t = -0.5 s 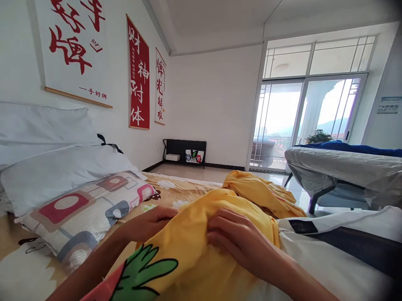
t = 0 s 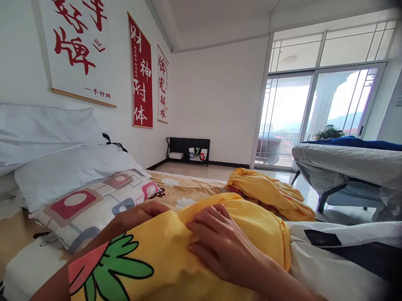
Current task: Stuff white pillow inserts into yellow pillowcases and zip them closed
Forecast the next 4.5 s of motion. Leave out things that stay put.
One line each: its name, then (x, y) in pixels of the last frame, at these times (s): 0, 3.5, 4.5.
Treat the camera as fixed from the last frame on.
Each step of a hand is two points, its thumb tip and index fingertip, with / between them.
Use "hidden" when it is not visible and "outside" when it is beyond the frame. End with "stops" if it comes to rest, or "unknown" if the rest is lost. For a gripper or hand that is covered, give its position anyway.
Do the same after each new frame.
yellow pillowcase with pineapple print: (182, 251) (210, 234) (149, 227)
white pillow insert with navy band: (333, 259) (329, 270) (235, 255)
left hand: (164, 228)/(173, 226) (173, 213)/(171, 203) (186, 283)/(191, 272)
right hand: (193, 244)/(191, 235) (250, 189)/(251, 196) (230, 297)/(211, 274)

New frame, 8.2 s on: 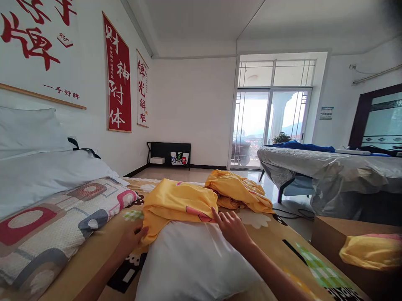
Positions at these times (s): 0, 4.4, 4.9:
yellow pillowcase with pineapple print: (179, 203) (180, 196) (180, 195)
white pillow insert with navy band: (192, 259) (181, 231) (182, 230)
left hand: (149, 225)/(139, 237) (150, 196)/(152, 197) unknown
right hand: (224, 219)/(213, 210) (183, 239)/(173, 216) (189, 236)/(172, 217)

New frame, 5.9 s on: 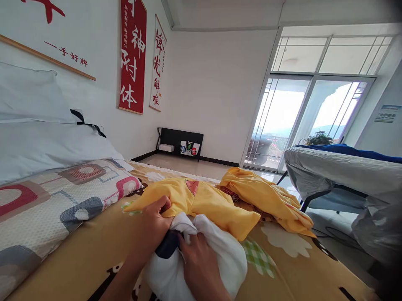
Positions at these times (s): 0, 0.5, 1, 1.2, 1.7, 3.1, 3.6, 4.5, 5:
yellow pillowcase with pineapple print: (192, 201) (201, 200) (208, 196) (207, 191) (197, 187) (190, 201) (184, 191) (166, 189) (168, 219)
white pillow insert with navy band: (195, 255) (214, 255) (230, 242) (228, 238) (206, 230) (224, 228) (202, 239) (162, 244) hidden
left hand: (172, 213)/(165, 215) (183, 221)/(193, 222) (190, 222)/(196, 227) (187, 219)/(194, 222) (164, 203)/(169, 206) (209, 243)/(209, 254) (171, 204)/(167, 208) (148, 198)/(149, 193) (197, 269)/(210, 274)
right hand: (192, 253)/(176, 234) (221, 235)/(209, 227) (251, 219)/(249, 208) (241, 218)/(243, 204) (203, 239)/(200, 209) (191, 236)/(184, 227) (222, 261)/(212, 232) (148, 289)/(157, 254) unknown

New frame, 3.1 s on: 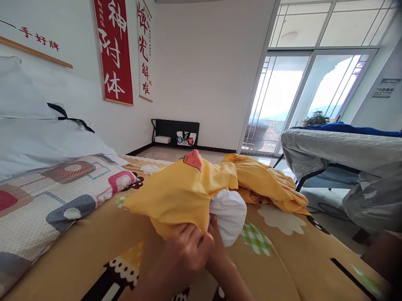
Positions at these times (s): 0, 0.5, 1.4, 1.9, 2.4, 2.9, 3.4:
yellow pillowcase with pineapple print: (182, 192) (176, 182) (154, 182) (154, 214) (169, 200) hidden hidden
white pillow insert with navy band: (220, 216) (194, 230) (155, 237) hidden hidden (191, 242) (168, 261)
left hand: (202, 234)/(203, 245) (163, 197)/(158, 201) (134, 192)/(135, 187) (186, 266)/(201, 270) (188, 238)/(196, 237) unknown
right hand: (186, 226)/(178, 218) (216, 251)/(204, 223) (142, 283)/(149, 248) unknown

